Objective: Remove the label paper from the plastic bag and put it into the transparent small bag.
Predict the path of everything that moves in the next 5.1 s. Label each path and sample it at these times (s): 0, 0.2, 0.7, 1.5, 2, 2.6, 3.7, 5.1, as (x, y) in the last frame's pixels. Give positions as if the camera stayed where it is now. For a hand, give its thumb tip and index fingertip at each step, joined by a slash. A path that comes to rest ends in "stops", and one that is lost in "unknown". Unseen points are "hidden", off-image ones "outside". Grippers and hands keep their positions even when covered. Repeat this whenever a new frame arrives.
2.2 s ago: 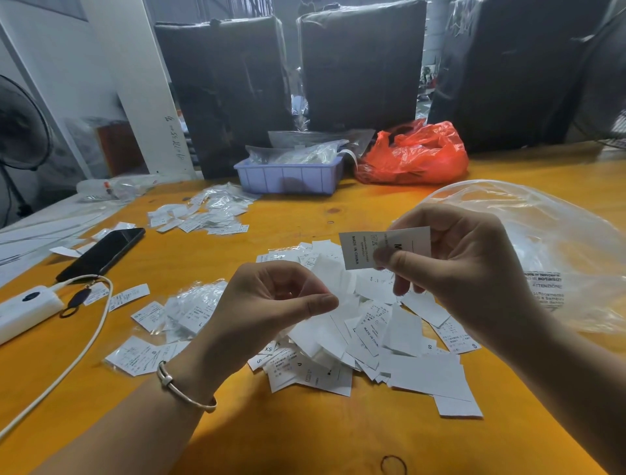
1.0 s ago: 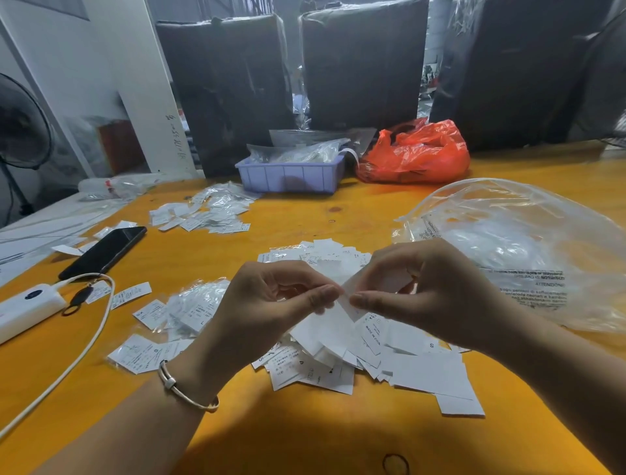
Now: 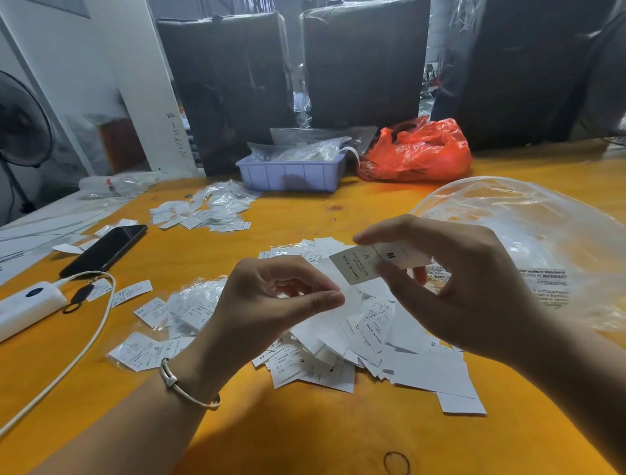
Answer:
white paper label marked M: (379, 259) (374, 269) (368, 298) (342, 279) (325, 301) (324, 296) (200, 315) hidden
small transparent bag: (335, 311) (334, 312) (339, 325) (327, 303) (323, 304) (322, 298) (203, 312) hidden
left hand: (338, 297)/(337, 293) (339, 296)/(341, 293) (346, 310)/(351, 306) (335, 274)/(348, 285) (332, 265)/(347, 285) (329, 257)/(346, 271) (220, 260)/(216, 257) (326, 275)/(318, 247)
right hand: (380, 259)/(356, 243) (373, 271)/(349, 260) (370, 288)/(335, 284) (370, 266)/(362, 255) (353, 284)/(347, 276) (349, 289)/(348, 261) (463, 235)/(458, 221) (399, 245)/(398, 213)

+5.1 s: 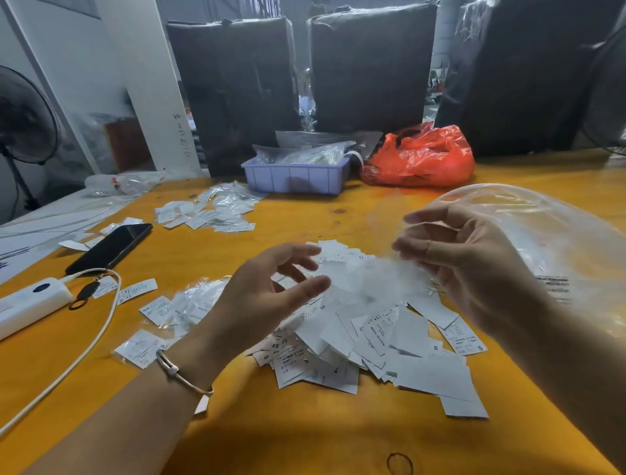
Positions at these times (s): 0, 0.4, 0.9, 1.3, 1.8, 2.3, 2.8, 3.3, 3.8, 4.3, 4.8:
white paper label marked XS: (378, 330) (378, 330) (378, 330) (378, 330) (378, 330) (378, 330) (378, 330) (378, 330) (378, 330) (380, 320) (392, 252)
small transparent bag: (386, 274) (354, 297) (338, 291) (340, 303) (342, 293) (314, 260) (322, 280) (329, 292) (333, 300) (334, 300) (339, 305)
left hand: (332, 277)/(324, 249) (340, 297)/(338, 304) (325, 284)/(324, 292) (334, 292)/(328, 295) (339, 282)/(343, 276) (320, 269)/(309, 267) (320, 267)/(323, 266) (330, 277)/(330, 279) (326, 283)/(335, 275) (327, 286)/(334, 279) (333, 292)/(337, 281)
right hand: (405, 249)/(404, 218) (393, 252)/(402, 230) (488, 257)/(481, 256) (391, 244)/(393, 205) (351, 294)/(356, 291) (408, 247)/(410, 252) (363, 300)/(378, 287) (374, 282)/(370, 271) (369, 287)/(367, 275) (373, 290)/(381, 295) (392, 250)/(394, 240)

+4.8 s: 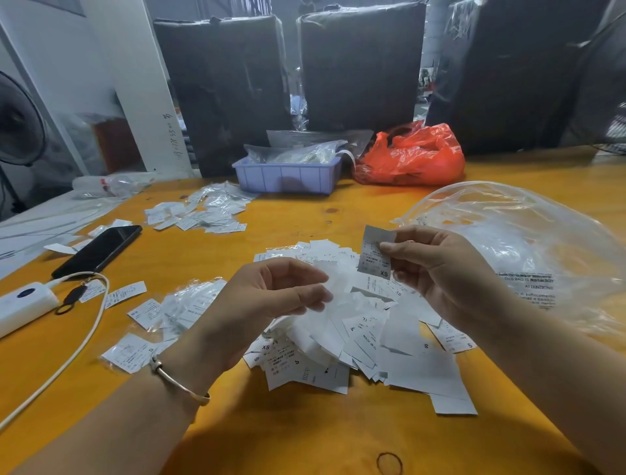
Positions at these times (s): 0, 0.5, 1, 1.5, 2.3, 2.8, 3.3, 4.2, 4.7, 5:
white paper label marked XS: (378, 252) (362, 260) (368, 233) (358, 250) (360, 252) (352, 266) (349, 275) (322, 313) (332, 303) (286, 287)
small transparent bag: (328, 306) (324, 309) (328, 314) (329, 315) (324, 312) (325, 309) (325, 310) (321, 314) (332, 304) (286, 288)
left hand: (322, 292)/(327, 282) (322, 289)/(324, 284) (327, 292)/(323, 292) (332, 301)/(326, 292) (332, 290)/(325, 282) (325, 285)/(330, 280) (328, 283)/(334, 282) (331, 289)/(330, 287) (331, 287)/(331, 287) (290, 267)/(288, 271)
right hand: (381, 249)/(383, 239) (374, 269)/(374, 238) (374, 242)/(366, 224) (356, 264)/(363, 190) (358, 267)/(361, 206) (369, 261)/(347, 241) (361, 268)/(350, 254) (335, 298)/(327, 285) (350, 282)/(345, 262) (365, 261)/(359, 250)

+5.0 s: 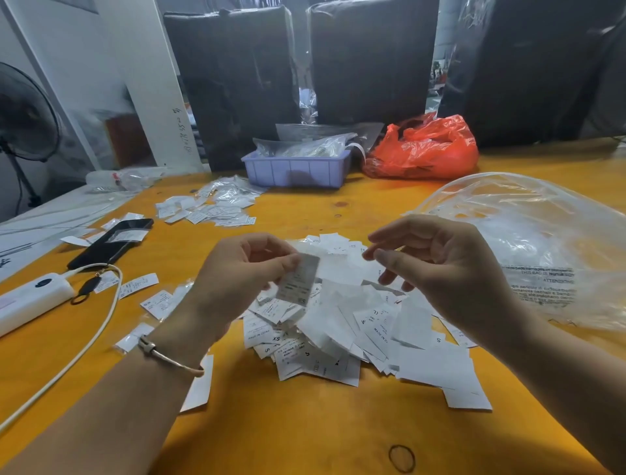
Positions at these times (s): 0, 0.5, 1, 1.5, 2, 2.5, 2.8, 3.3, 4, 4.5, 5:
white paper label marked XS: (297, 278) (212, 309) hidden hidden hidden (201, 306) stops
small transparent bag: (297, 279) (215, 306) hidden hidden hidden (204, 303) stops
white paper label marked M: (377, 327) (377, 327) (377, 327) (377, 327) (377, 327) (377, 327) (377, 327) (377, 327) (380, 321) (380, 267) (380, 257)
small transparent bag: hidden hidden hidden hidden (461, 207) (350, 303) (340, 290) (346, 289) (330, 293) (332, 294) (333, 298)
left hand: (300, 259)/(299, 263) (219, 286)/(214, 287) (276, 268)/(273, 263) (304, 282)/(307, 281) (305, 276)/(308, 274) (355, 286)/(352, 268) (328, 277)/(328, 278) (333, 288)/(335, 290) (315, 270)/(317, 274) (321, 274)/(321, 277) (323, 274)/(329, 272)
right hand: (378, 252)/(371, 242) (405, 246)/(394, 240) (455, 248)/(472, 231) (480, 235)/(486, 242) (461, 190)/(460, 191) (347, 290)/(348, 282) (358, 295)/(360, 262) (361, 271)/(362, 258) (367, 326)/(365, 311) (385, 252)/(398, 243) (383, 262)/(375, 250)

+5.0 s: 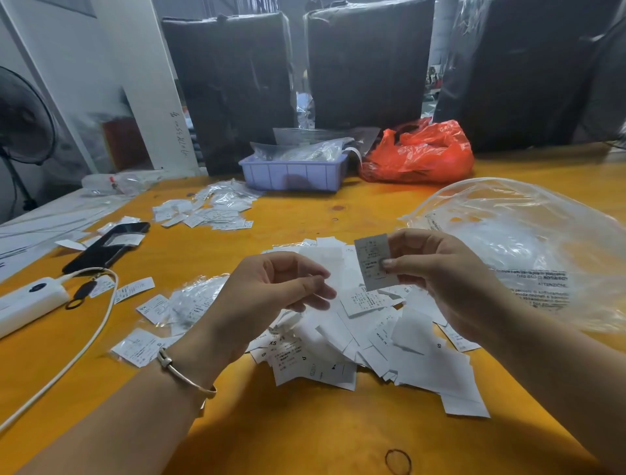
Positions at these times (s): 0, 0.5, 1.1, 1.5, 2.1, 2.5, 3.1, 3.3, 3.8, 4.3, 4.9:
white paper label marked M: (377, 261) (379, 232) (372, 245) (375, 249) (368, 258) (360, 275) (370, 259) (366, 264) (372, 247) (370, 251) (360, 266)
small transparent bag: (330, 302) (334, 312) (335, 311) (336, 311) (336, 308) (340, 313) (336, 306) (331, 306) stops
left hand: (320, 278)/(326, 276) (335, 295)/(338, 285) (340, 292)/(344, 282) (339, 293)/(343, 282) (337, 282)/(346, 283) (344, 290)/(350, 297) (332, 275)/(349, 281) (334, 274)/(344, 294) (333, 279)/(339, 283) stops
right hand: (379, 266)/(371, 254) (385, 236)/(395, 206) (381, 239)/(377, 212) (386, 241)/(375, 218) (377, 254)/(372, 237) (369, 264)/(357, 233) (381, 253)/(395, 250) (378, 256)/(394, 255) (390, 236)/(381, 220) (386, 242)/(380, 215) (379, 257)/(364, 243)

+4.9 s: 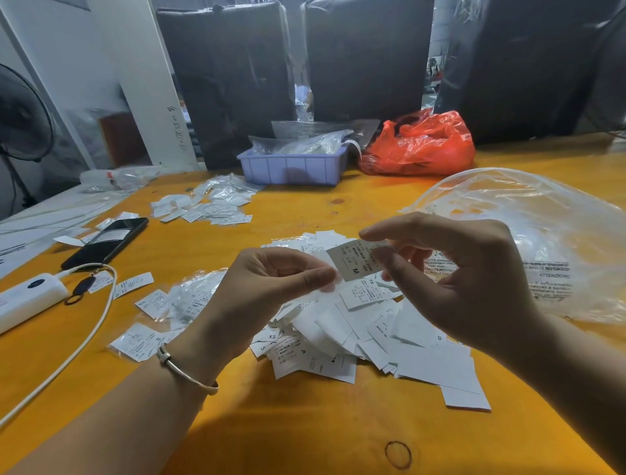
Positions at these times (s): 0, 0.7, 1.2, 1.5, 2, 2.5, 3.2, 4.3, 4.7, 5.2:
white paper label marked M: (359, 258) (353, 269) (344, 274) (332, 290) (323, 299) (322, 299) (209, 304) hidden hidden hidden
small transparent bag: (329, 300) (327, 298) (329, 297) (326, 298) (322, 300) (321, 300) (214, 300) hidden hidden hidden
left hand: (332, 272)/(337, 279) (335, 269)/(340, 287) (345, 276)/(344, 281) (345, 280)/(346, 284) (343, 271)/(344, 277) (320, 270)/(323, 281) (218, 274)/(212, 278) (282, 278)/(284, 281) (313, 294)/(309, 286) (323, 305)/(319, 284)
right hand: (378, 249)/(363, 234) (367, 260)/(360, 242) (359, 265)/(359, 241) (349, 273)/(343, 262) (349, 282)/(339, 270) (363, 271)/(351, 262) (402, 264)/(392, 253) (459, 241)/(467, 220) (474, 231)/(464, 242) (486, 251)/(480, 249)

